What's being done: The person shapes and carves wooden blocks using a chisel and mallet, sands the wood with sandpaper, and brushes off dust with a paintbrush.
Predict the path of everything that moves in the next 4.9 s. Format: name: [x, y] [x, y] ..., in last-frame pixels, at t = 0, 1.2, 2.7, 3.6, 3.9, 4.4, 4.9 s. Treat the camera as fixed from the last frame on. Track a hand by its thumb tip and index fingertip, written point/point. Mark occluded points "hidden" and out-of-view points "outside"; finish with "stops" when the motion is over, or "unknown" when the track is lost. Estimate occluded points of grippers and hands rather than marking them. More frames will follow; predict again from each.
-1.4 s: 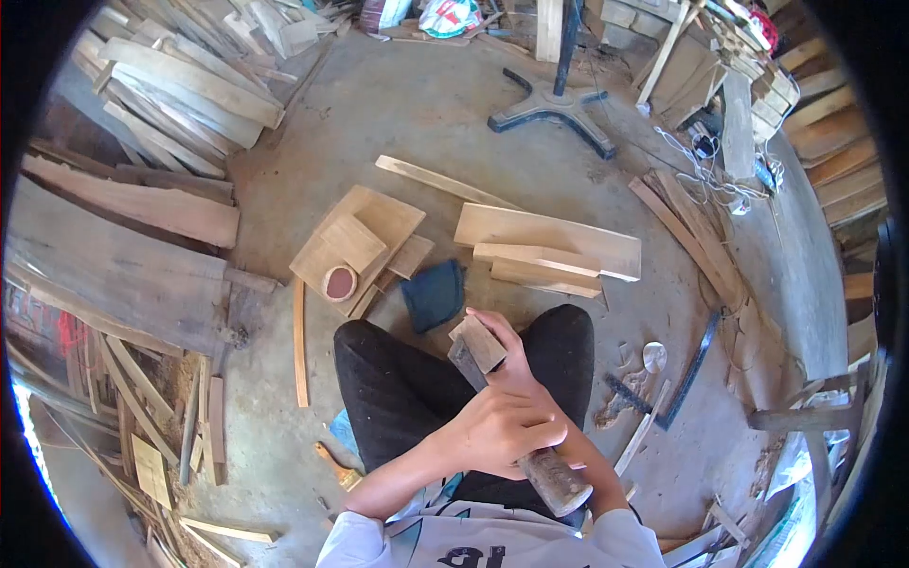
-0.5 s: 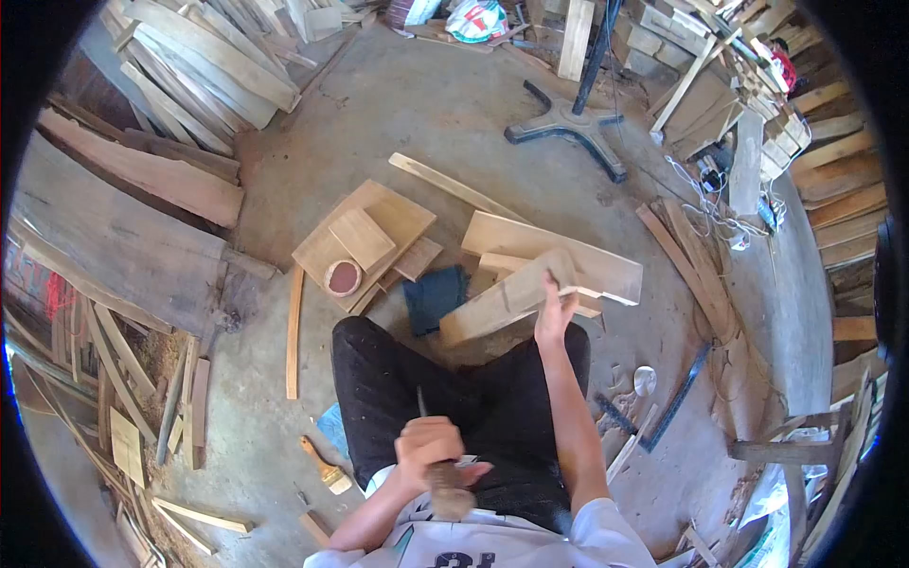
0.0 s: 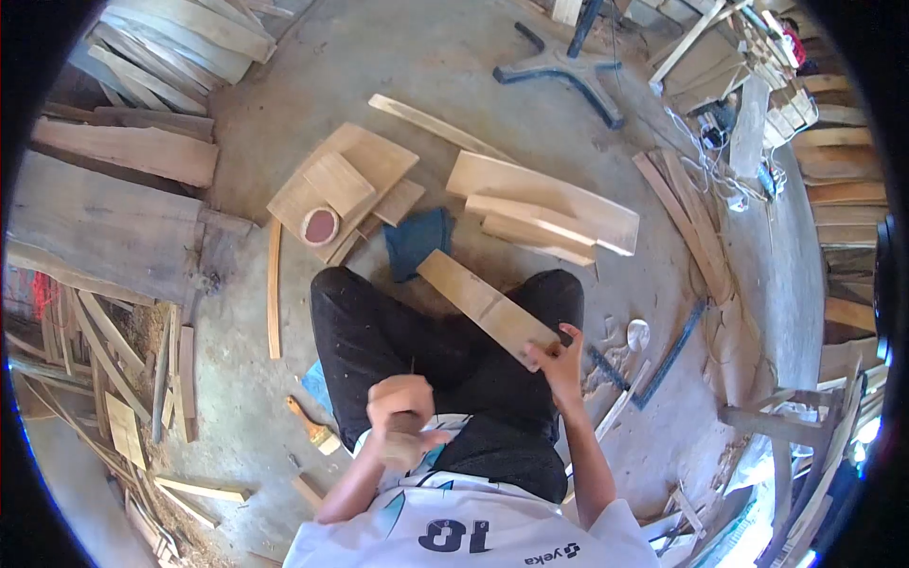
wooden-handled chisel: [405, 423] [548, 384] [527, 385] [548, 417] [547, 421] [536, 408] [543, 435]
rectangular wooden plank with a dark mark: [487, 308] [480, 319] stops
left hand: [452, 437]/[420, 421] [562, 414]/[567, 386] [542, 410]/[539, 387] [557, 440]/[559, 416] [556, 450]/[564, 425] [542, 439]/[554, 418] [552, 461]/[565, 445]
right hand: [528, 346]/[554, 328] [542, 391]/[554, 358] [516, 375]/[538, 350] [517, 381]/[540, 353] [508, 378]/[535, 346] stops

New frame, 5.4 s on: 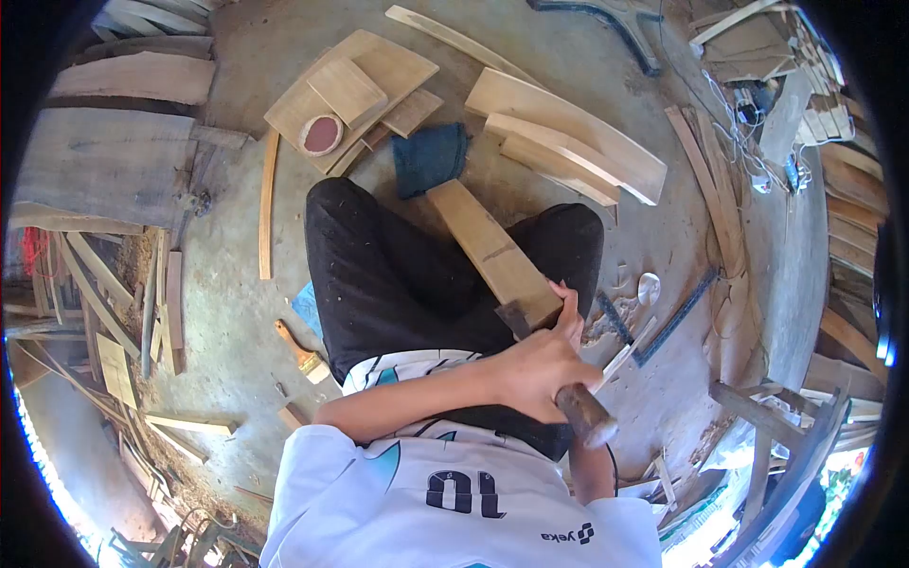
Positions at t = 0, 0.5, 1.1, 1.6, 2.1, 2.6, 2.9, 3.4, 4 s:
wooden-handled chisel: [555, 378] [542, 330] [549, 344] [572, 364] [579, 373] [572, 380] [576, 387] [581, 393] [580, 399]
left hand: [564, 407]/[578, 390] [557, 366]/[565, 346] [560, 372]/[568, 348] [577, 401]/[586, 381] [586, 410]/[595, 390] [579, 419]/[590, 395] [580, 429]/[594, 404] [585, 431]/[604, 403] [579, 437]/[600, 419]
right hand: [522, 310]/[556, 287] [528, 316]/[554, 285] [529, 314]/[551, 286] [530, 307]/[556, 283] [515, 321]/[552, 284] [511, 321]/[549, 285] [513, 319]/[550, 283] [514, 319]/[550, 284] [512, 326]/[554, 284]

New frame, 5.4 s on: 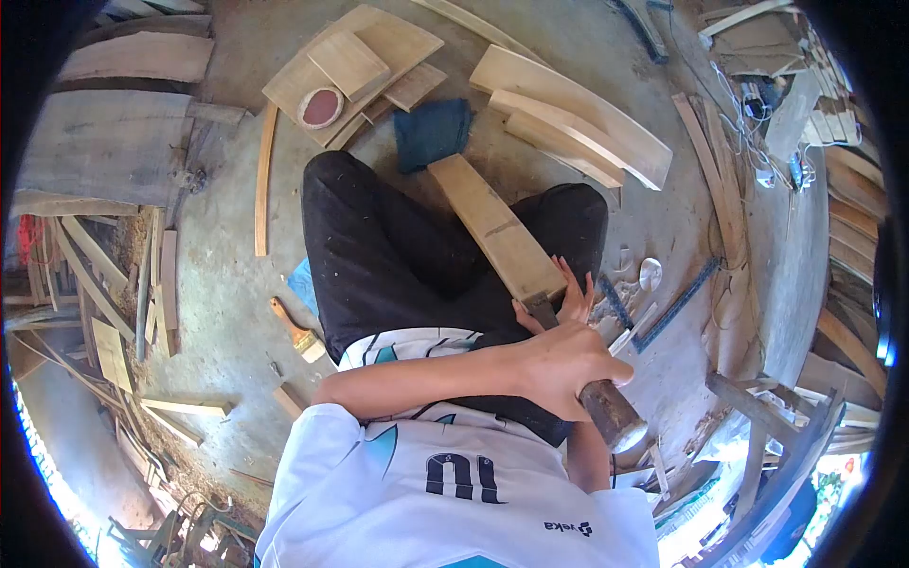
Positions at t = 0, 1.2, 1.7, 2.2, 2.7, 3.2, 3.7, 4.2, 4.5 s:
wooden-handled chisel: [581, 371] [582, 367] [585, 366] [586, 367] [591, 368] [591, 371] [587, 357] [583, 353] [582, 341]
left hand: [577, 404]/[601, 382] [581, 400]/[601, 379] [585, 395]/[605, 372] [589, 399]/[613, 374] [597, 400]/[617, 378] [598, 405]/[617, 383] [590, 392]/[614, 369] [587, 386]/[605, 364] [590, 386]/[609, 362]

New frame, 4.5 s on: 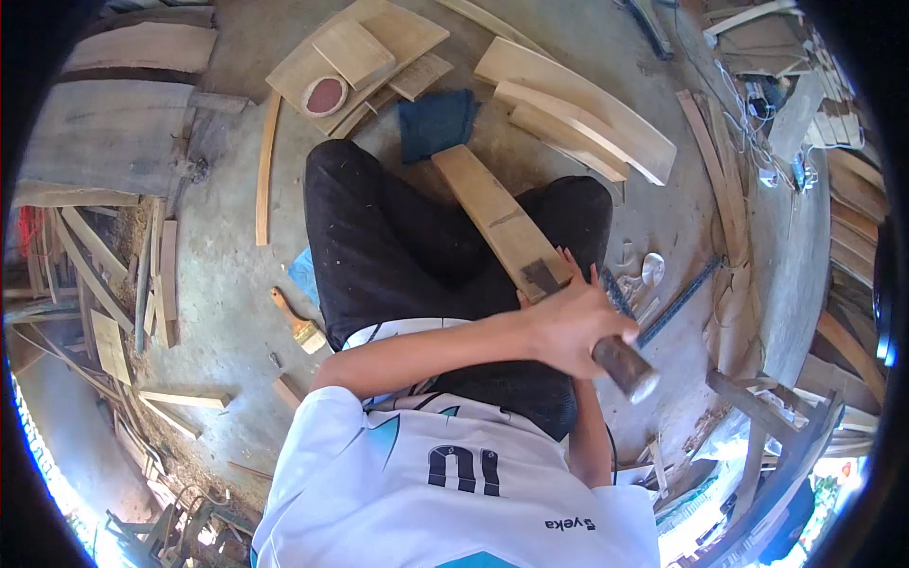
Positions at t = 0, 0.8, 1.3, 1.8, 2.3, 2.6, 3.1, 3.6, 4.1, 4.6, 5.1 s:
wooden-handled chisel: [588, 331] [600, 350] [589, 340] [572, 309] [568, 307] [575, 310] [592, 278] [509, 178] [553, 191] [550, 186] [558, 189]
rectangular wooden plank with a dark mark: [503, 217] [500, 217] [501, 217] [501, 218] [505, 226] [505, 223] [501, 223] [511, 234] [519, 239] stops
left hand: [596, 377]/[615, 352] [601, 390]/[622, 368] [590, 386]/[618, 362] [577, 349]/[596, 326] [584, 329]/[597, 303] [585, 337]/[596, 310] [614, 304]/[617, 282] [552, 173]/[532, 173] [587, 205]/[567, 206] stops
right hand: [522, 296]/[562, 246] [520, 296]/[565, 250] [520, 299]/[566, 253] [527, 300]/[567, 257] [525, 321]/[564, 281] [525, 301]/[565, 270] [519, 308]/[558, 277] [524, 299]/[567, 255] [530, 296]/[564, 257] stops

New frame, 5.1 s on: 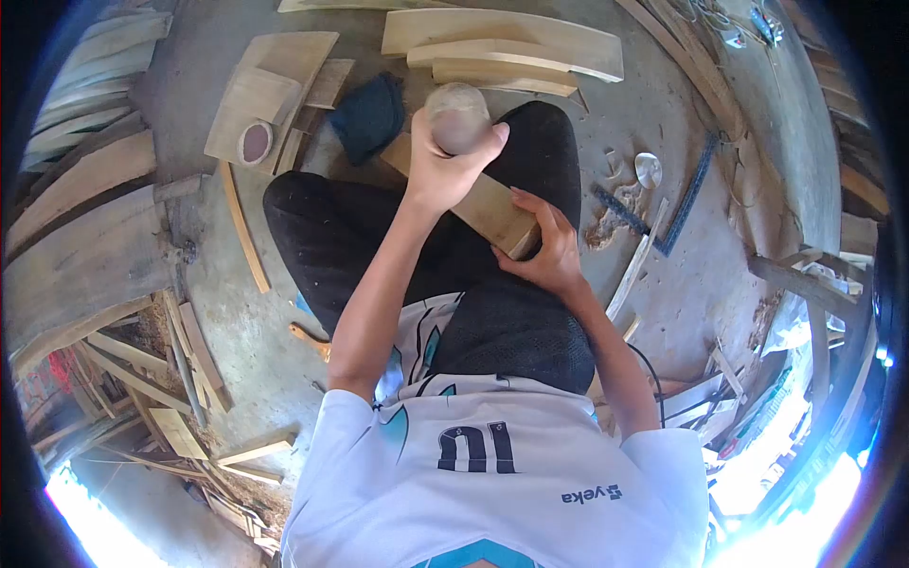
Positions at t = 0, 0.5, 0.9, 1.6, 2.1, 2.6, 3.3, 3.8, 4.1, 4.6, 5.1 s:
wooden-handled chisel: [457, 131] [445, 136] [439, 137] [465, 147] [521, 220] [533, 232] [525, 216] [541, 220] [567, 231] [549, 193] [532, 191]
rectangular wooden plank with a dark mark: [472, 196] [469, 196] [466, 197] [464, 196] [453, 186] [466, 185] [460, 184] [454, 184] [458, 183] [456, 184] [451, 184]
left hand: [501, 129]/[482, 140] [491, 135]/[467, 145] [487, 130]/[460, 144] [511, 167]/[485, 163] [556, 241]/[539, 218] [562, 256]/[541, 227] [554, 246]/[545, 212] [572, 246]/[568, 218] [590, 255]/[591, 223] [581, 234]/[571, 203] [561, 223]/[549, 196]
right hand: [501, 248]/[518, 200] [500, 247]/[518, 201] [500, 247]/[516, 201] [496, 246]/[520, 194] [501, 258]/[519, 220] [512, 265]/[522, 221] [508, 264]/[527, 232] [502, 257]/[522, 211] [504, 256]/[526, 210] [507, 251]/[533, 205] [503, 248]/[529, 205]

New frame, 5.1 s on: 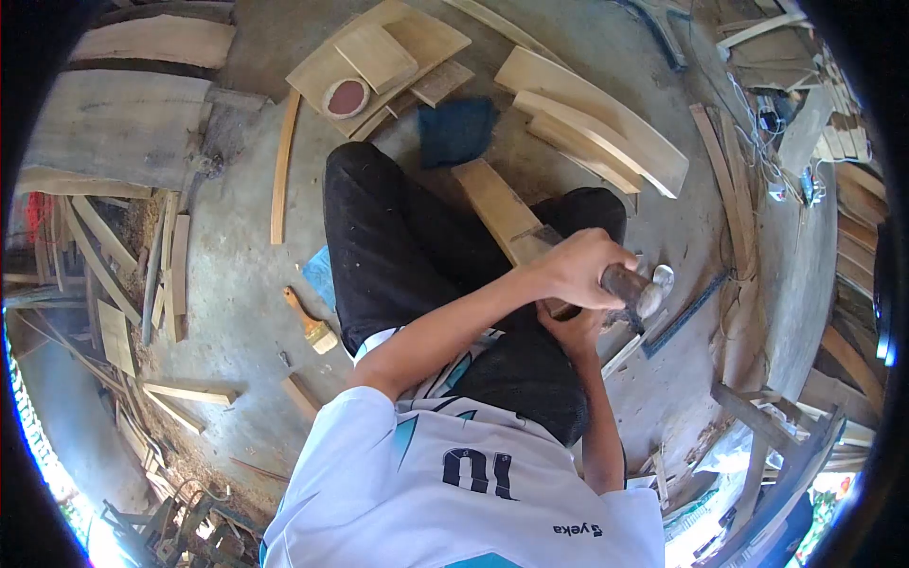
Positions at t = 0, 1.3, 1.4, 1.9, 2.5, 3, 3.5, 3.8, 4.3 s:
wooden-handled chisel: [602, 273] [562, 246] [575, 290] [527, 216] [528, 276] [270, 276] [288, 260] [283, 255] [293, 248]
rectangular wooden plank with a dark mark: [517, 230] [533, 261] [529, 256] [530, 258] [474, 257] [474, 257] [474, 257] [488, 255] [523, 254]
left hand: [614, 307]/[614, 282] [591, 285]/[588, 264] [592, 312]/[596, 290] [565, 257]/[561, 239] [552, 298]/[561, 257] [315, 264]/[309, 238] [301, 283]/[301, 255] [302, 264]/[293, 247] [354, 101]/[320, 95]
right hand: [538, 305]/[575, 277] [550, 322]/[598, 297] [547, 334]/[584, 301] [544, 338]/[595, 293] [497, 293]/[515, 242] [424, 316]/[386, 263] [550, 277]/[566, 244] [560, 317]/[599, 271] [545, 328]/[613, 288]

